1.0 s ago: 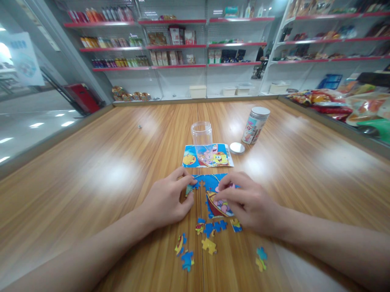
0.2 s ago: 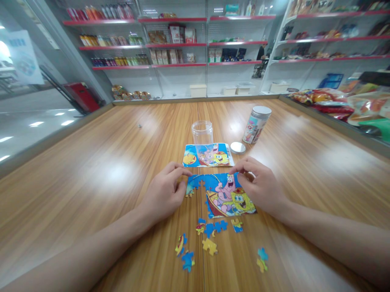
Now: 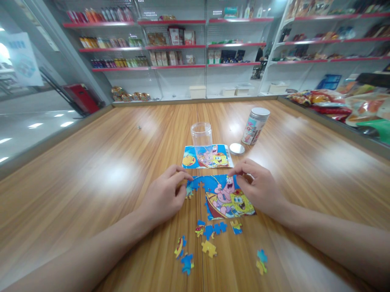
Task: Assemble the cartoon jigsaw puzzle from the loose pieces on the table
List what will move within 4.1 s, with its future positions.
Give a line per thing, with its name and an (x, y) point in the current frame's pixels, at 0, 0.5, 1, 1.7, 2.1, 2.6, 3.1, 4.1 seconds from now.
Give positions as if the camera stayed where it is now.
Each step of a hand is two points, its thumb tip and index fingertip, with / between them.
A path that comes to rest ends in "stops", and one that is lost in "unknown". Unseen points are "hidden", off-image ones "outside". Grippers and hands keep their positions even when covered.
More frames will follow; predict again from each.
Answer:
blue jigsaw puzzle piece: (220, 228) (220, 228) (220, 228) (219, 229) (220, 213) (222, 194) (220, 191) (210, 199)
left hand: (183, 184)/(191, 181) (185, 187)/(193, 185) (185, 187)/(193, 185) (185, 187)/(193, 183) (186, 187)/(194, 183) (188, 187)/(194, 183) (188, 188)/(194, 185) (185, 191)/(197, 191)
right hand: (239, 176)/(231, 177) (233, 182)/(225, 185) (233, 181)/(225, 185) (223, 237)/(220, 227) (220, 209)/(223, 212) (227, 196)/(220, 194) (226, 192)/(219, 190) (223, 211)/(213, 210)

